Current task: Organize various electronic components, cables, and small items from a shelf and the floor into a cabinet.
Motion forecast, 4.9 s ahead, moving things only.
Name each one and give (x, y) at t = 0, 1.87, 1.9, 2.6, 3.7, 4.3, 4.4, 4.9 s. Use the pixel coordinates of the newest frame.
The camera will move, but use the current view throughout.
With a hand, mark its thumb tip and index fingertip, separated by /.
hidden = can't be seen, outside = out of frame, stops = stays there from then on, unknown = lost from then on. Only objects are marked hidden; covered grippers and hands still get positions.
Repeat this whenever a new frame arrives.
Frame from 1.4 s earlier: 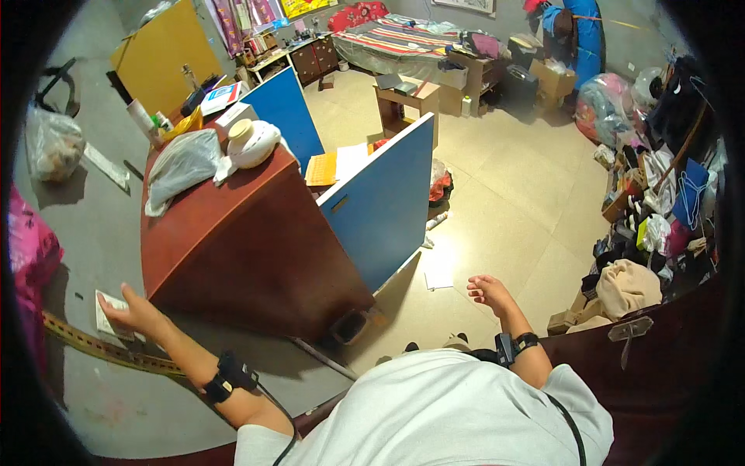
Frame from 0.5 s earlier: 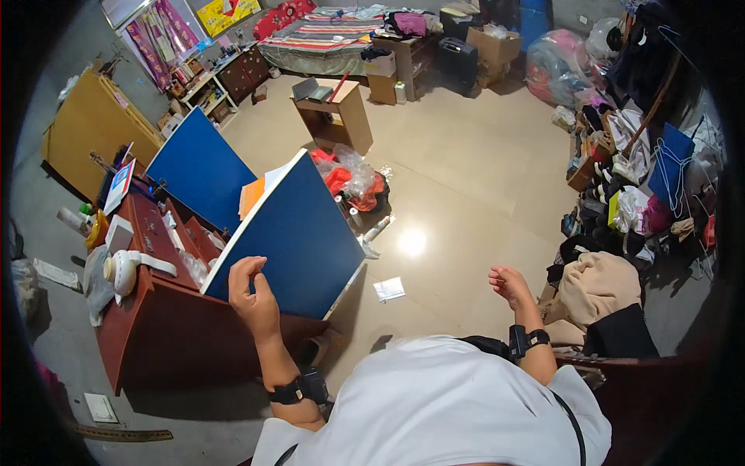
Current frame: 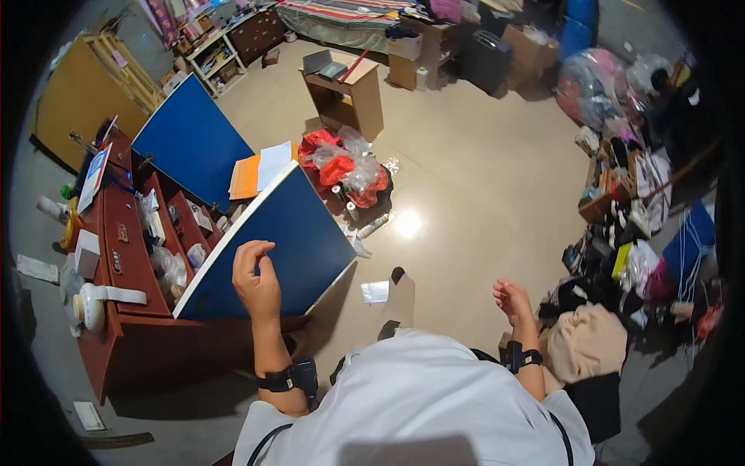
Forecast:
blue cabinet door with white edge: (279, 250) (286, 295) (282, 295) (288, 293) (284, 291) (277, 295) (277, 295) (285, 298)
left hand: (263, 258)/(270, 248) (324, 209)/(317, 202) (323, 210)/(316, 202) (317, 219)/(301, 217) (314, 206)/(303, 209) (324, 201)/(317, 203) (327, 204)/(316, 205) (337, 208)/(321, 226)
right hand: (506, 283)/(500, 281) (400, 126)/(398, 132) (397, 125)/(395, 131) (387, 96)/(384, 101) (366, 103)/(364, 110) (299, 137)/(300, 143) (290, 144)/(290, 151) (255, 173)/(257, 179)

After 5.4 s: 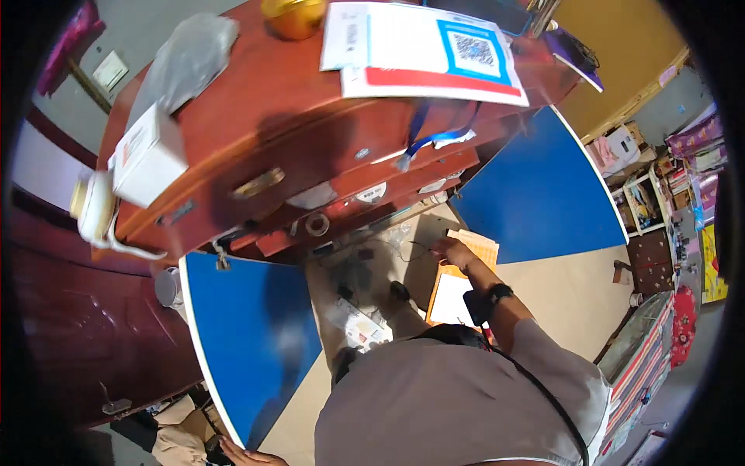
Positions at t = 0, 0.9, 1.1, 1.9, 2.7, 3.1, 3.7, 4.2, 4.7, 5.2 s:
blue cabinet door with white edge: (250, 338) (250, 328) (245, 323) (242, 339) (330, 341) stops
left hand: (249, 451)/(224, 436) (241, 441)/(219, 444) (241, 437)/(219, 441) (268, 432)/(245, 454) (436, 337)/(433, 337) (447, 365)/(446, 360) (433, 344)/(429, 340) (400, 343)/(393, 341) (397, 332)/(390, 333) (388, 337)/(377, 346)
right hand: (434, 244)/(431, 249) (435, 222)/(433, 226) (421, 224)/(422, 229) (407, 255)/(407, 252) (441, 263)/(432, 261) (447, 288)/(442, 287) (439, 284)/(435, 281) (397, 277)/(379, 276) (398, 267)/(386, 262) (402, 275)/(392, 272)

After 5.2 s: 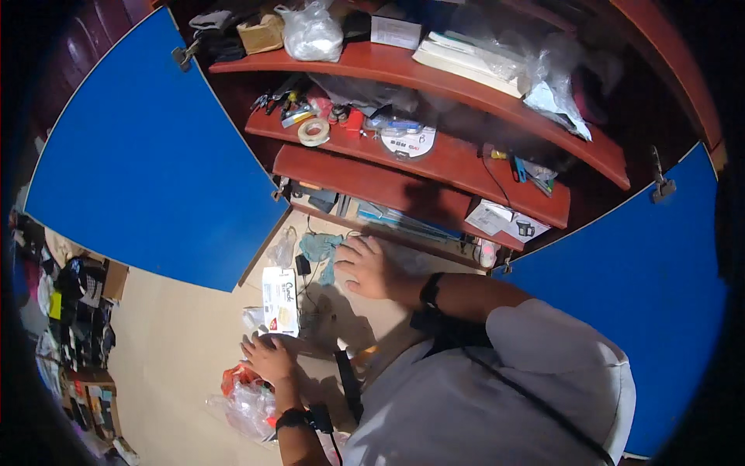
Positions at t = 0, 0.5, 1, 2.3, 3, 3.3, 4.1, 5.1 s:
small spray can with white top: (290, 386) (290, 386) (290, 386) (295, 390) (344, 361) stops
left hand: (274, 340)/(253, 335) (271, 345)/(256, 343) (273, 339)/(263, 338) (307, 390)/(303, 389) (280, 330)/(272, 322) (284, 328)/(276, 320) (268, 336)/(261, 342) (230, 290)/(230, 289)
right hand: (350, 283)/(341, 266) (351, 288)/(336, 271) (352, 280)/(333, 266) (352, 276)/(338, 262) (353, 274)/(345, 258) (357, 274)/(349, 259) (359, 276)/(349, 261) (317, 314)/(322, 304)

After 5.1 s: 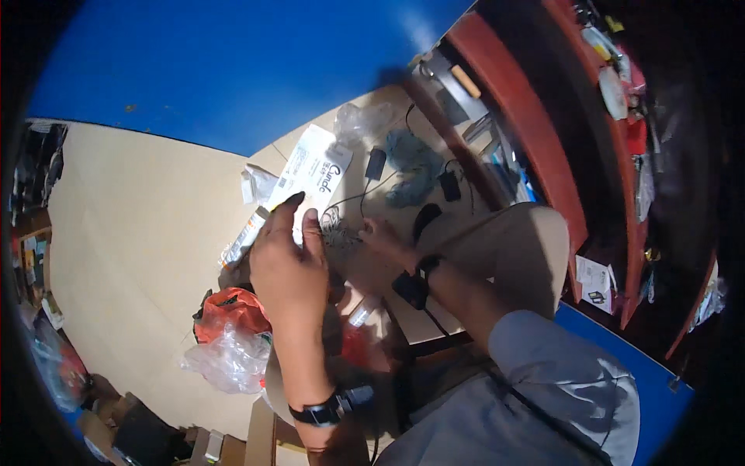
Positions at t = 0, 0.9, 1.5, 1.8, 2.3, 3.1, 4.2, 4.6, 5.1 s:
black power adapter with cable: (375, 164) (360, 228) (452, 230) (399, 289) (322, 211) (385, 334) (418, 330) (429, 328) (462, 322)
left hand: (308, 217)/(298, 206) (356, 215)/(354, 191) (440, 223)/(438, 236) (364, 218)/(383, 221) (179, 261)/(221, 179) (319, 273)/(347, 300) (349, 263)/(375, 281) (391, 249)/(397, 249) (429, 256)/(429, 264)
right hand: (358, 234)/(365, 220) (365, 221)/(363, 224) (509, 190)/(484, 192) (475, 206)/(458, 205) (425, 241)/(419, 233) (415, 244)/(407, 222) (420, 240)/(398, 233) (463, 228)/(438, 217) (454, 261)/(447, 241)

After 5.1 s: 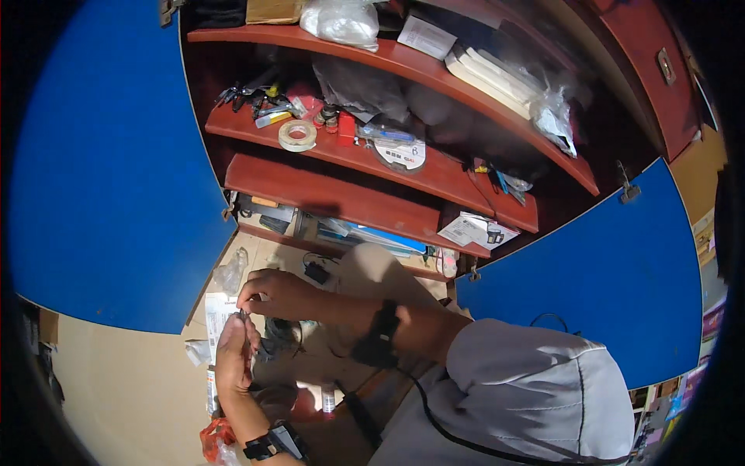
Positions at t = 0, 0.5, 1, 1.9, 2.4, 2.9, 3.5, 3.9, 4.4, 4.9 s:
black power adapter with cable: (270, 341) (280, 352) (304, 329) (442, 162) (451, 158) (446, 150) (446, 156) stops
left hand: (237, 318)/(249, 323) (207, 331)/(215, 330) (230, 313)/(242, 312) (236, 308)/(241, 304) (235, 304)/(243, 301) (202, 304)/(207, 294) (173, 333)/(172, 322) (199, 326)/(199, 316) (220, 325)/(223, 323) (225, 314)/(228, 312)
right hand: (250, 313)/(244, 306) (254, 350)/(249, 342) (272, 311)/(256, 306) (451, 131)/(438, 140) (456, 136)/(467, 147) (439, 150)/(454, 132) (398, 167)/(396, 148) (328, 257)/(318, 250) (329, 290)/(324, 282) (326, 285)/(320, 285)

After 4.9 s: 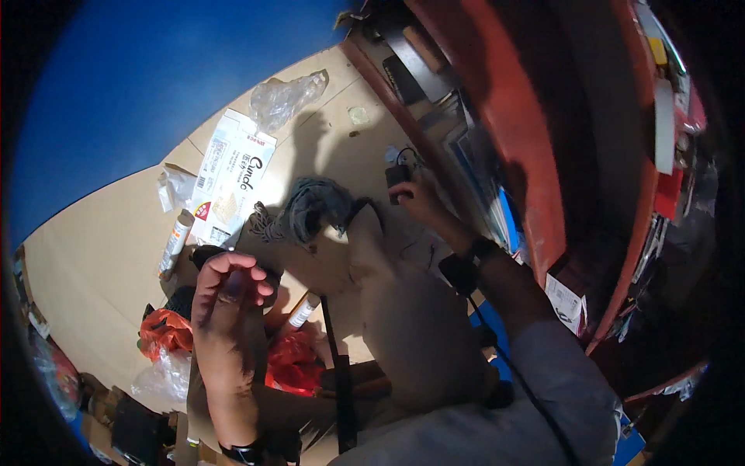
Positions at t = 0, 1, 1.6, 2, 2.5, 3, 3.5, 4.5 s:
black power adapter with cable: (398, 181) outside outside outside outside outside (255, 453) outside
left hand: (239, 274)/(246, 263) outside outside outside outside outside (190, 439)/(183, 414) outside
right hand: (398, 200)/(390, 193) outside outside/(365, 460) outside outside outside outside outside

